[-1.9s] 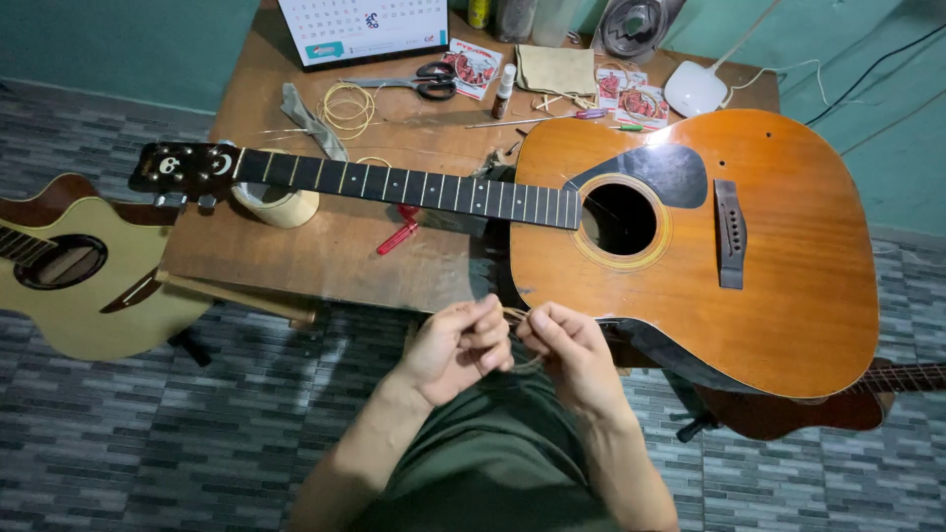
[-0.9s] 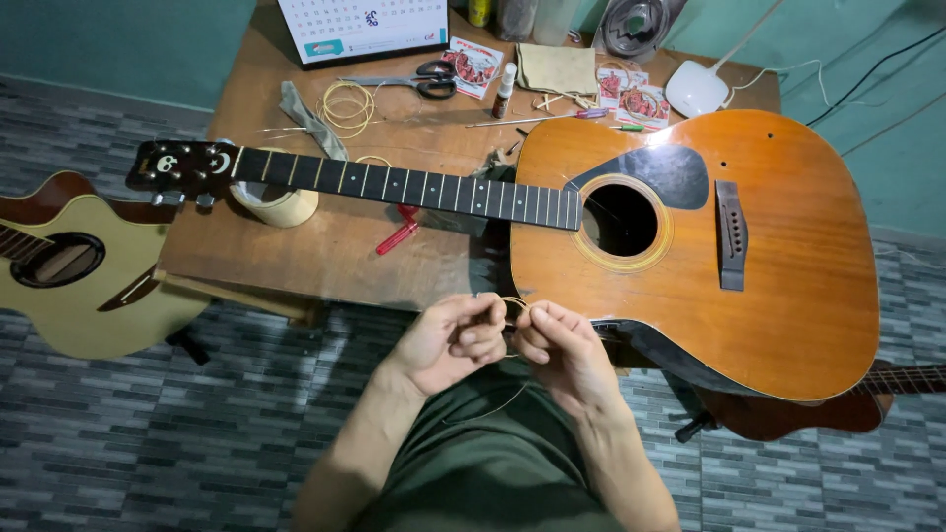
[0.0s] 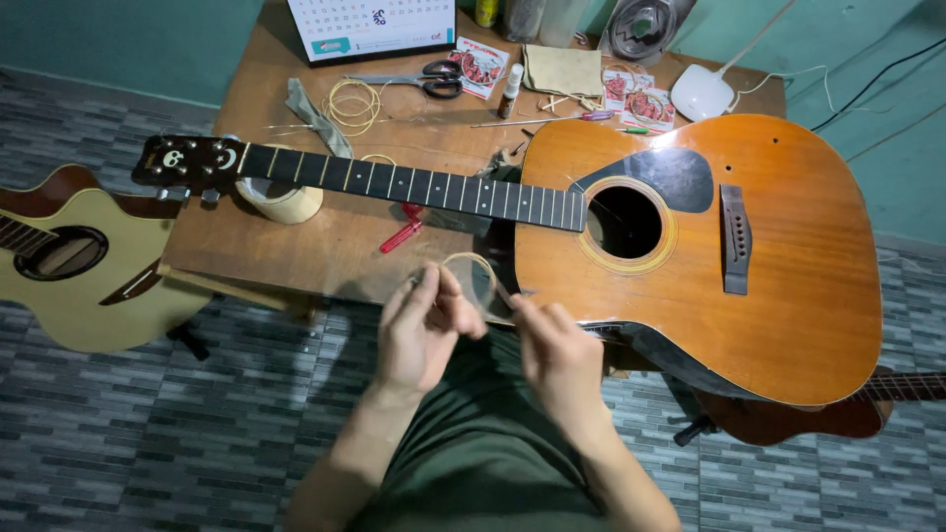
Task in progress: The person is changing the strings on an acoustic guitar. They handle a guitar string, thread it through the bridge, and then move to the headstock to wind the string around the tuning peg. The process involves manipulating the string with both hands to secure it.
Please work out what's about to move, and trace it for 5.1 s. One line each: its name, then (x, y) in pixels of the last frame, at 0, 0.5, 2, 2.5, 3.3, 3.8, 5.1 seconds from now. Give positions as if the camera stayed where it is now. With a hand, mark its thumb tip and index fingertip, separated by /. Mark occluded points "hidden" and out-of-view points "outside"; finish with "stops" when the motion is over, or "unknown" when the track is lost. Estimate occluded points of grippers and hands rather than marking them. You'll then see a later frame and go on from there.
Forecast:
coiled bronze guitar string: (469, 284) (500, 315) (503, 318) (505, 312) (492, 338) (500, 314) (519, 309)
left hand: (430, 270)/(459, 289) (490, 294)/(496, 329) (479, 308)/(498, 330) (486, 298)/(505, 314) (476, 314)/(491, 339) (475, 295)/(491, 312) (490, 302)/(505, 294)
right hand: (522, 320)/(510, 303) (515, 307)/(500, 303) (542, 298)/(535, 289) (533, 313)/(515, 294) (569, 291)/(558, 289) (505, 345)/(501, 350) (528, 326)/(529, 306)

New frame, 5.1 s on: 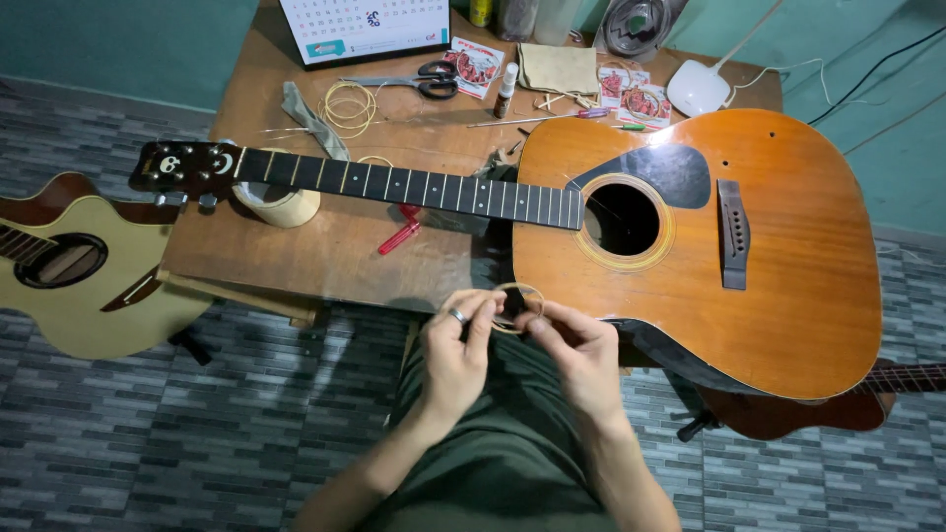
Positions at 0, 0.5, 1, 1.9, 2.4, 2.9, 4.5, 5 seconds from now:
coiled bronze guitar string: (517, 307) (508, 336) (512, 325) (509, 344) (502, 345) (515, 331) (700, 77) (658, 109)
left hand: (488, 301)/(503, 293) (508, 316)/(525, 299) (509, 301)/(512, 288) (514, 327)/(516, 345) (505, 326)/(504, 328) (502, 312)/(500, 330) unknown
right hand: (527, 324)/(528, 304) (533, 318)/(515, 299) (537, 313)/(529, 286) (517, 322)/(515, 301) (509, 340)/(512, 360) (524, 322)/(537, 299) (714, 62)/(709, 70) (689, 82)/(693, 87)

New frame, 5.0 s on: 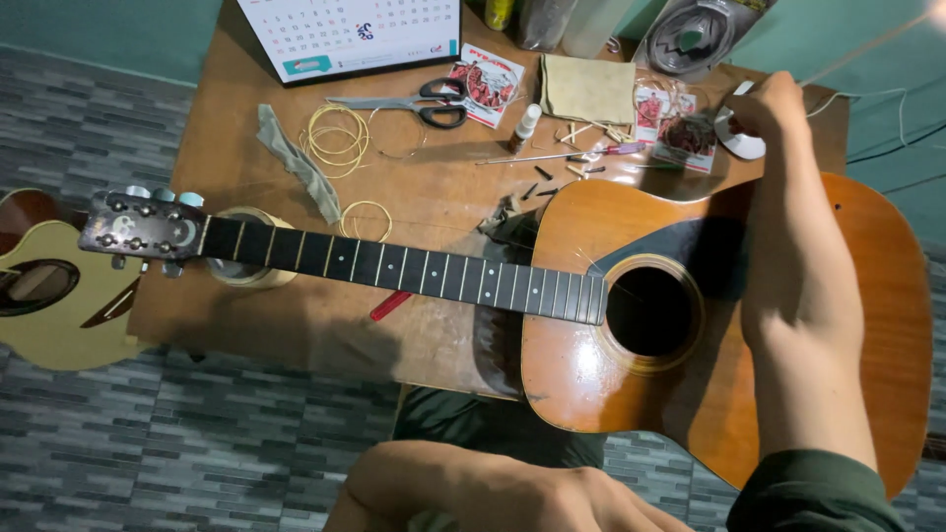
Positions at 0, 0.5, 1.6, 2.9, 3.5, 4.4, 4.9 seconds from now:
coiled bronze guitar string: (695, 136) (673, 132) stops
thin steel guitar string: hidden hidden hidden (109, 195) (91, 201) (140, 189) (133, 192)
right hand: (737, 111)/(741, 120) (770, 158)/(773, 162) (641, 335)/(641, 325) (127, 195)/(131, 190) (105, 206)/(111, 203) (152, 182)/(154, 170) (148, 192)/(152, 187)

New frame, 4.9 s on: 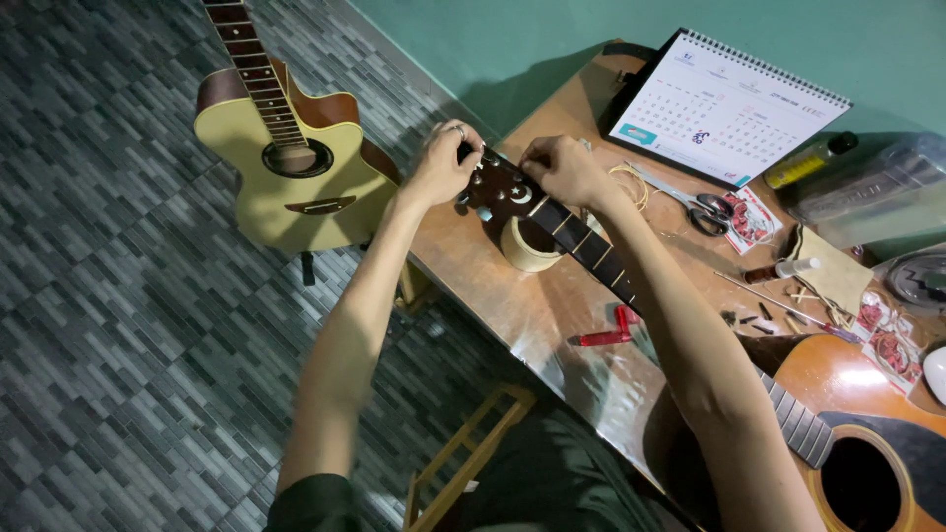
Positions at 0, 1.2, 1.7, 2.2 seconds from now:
thin steel guitar string: (506, 161) hidden hidden (839, 434)
left hand: (478, 156)/(476, 152) (463, 149)/(469, 138) (735, 298)/(759, 282) (788, 366)/(763, 365)
right hand: (524, 168)/(520, 165) (756, 290)/(753, 274) (932, 529)/(927, 502) (860, 474)/(844, 470)

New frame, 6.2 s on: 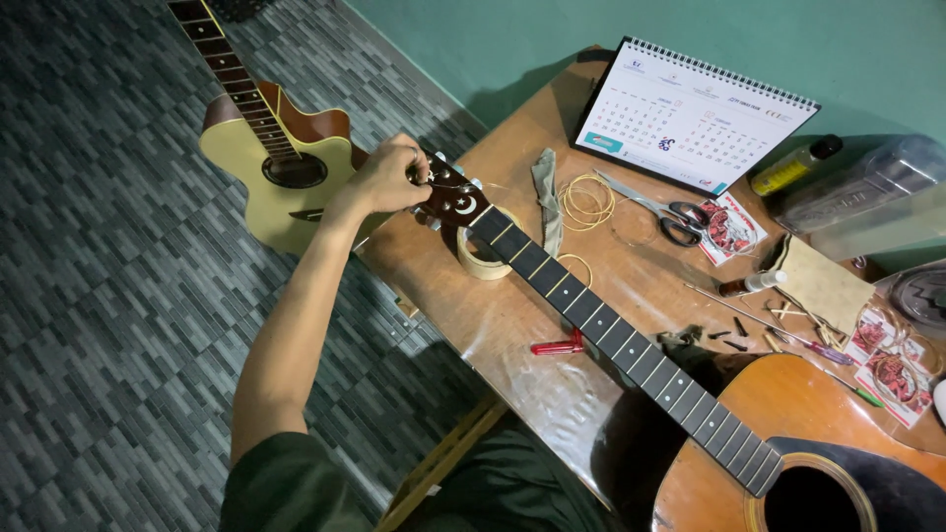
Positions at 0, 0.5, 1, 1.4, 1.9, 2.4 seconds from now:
thin steel guitar string: (448, 186) (462, 209) (502, 268) (608, 310) (403, 164) (346, 119)
left hand: (427, 191)/(417, 186) (461, 216)/(448, 212) (497, 265)/(495, 266) (497, 192)/(509, 182) (161, 135)/(233, 121) outside

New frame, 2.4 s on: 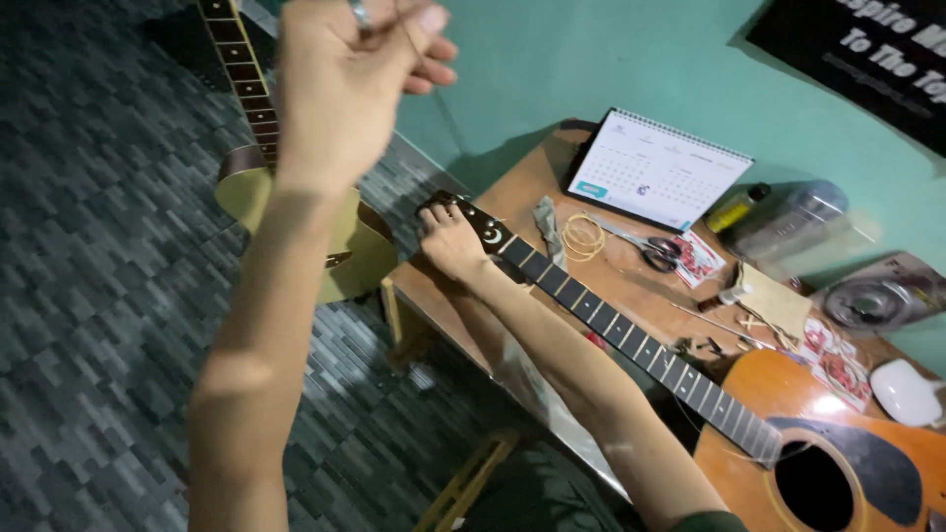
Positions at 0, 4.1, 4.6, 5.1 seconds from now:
thin steel guitar string: (440, 140) (773, 426) (855, 377) (679, 352)
right hand: (423, 231)/(430, 237) (779, 433)/(788, 418) (863, 386)/(858, 388) (811, 347)/(813, 339)

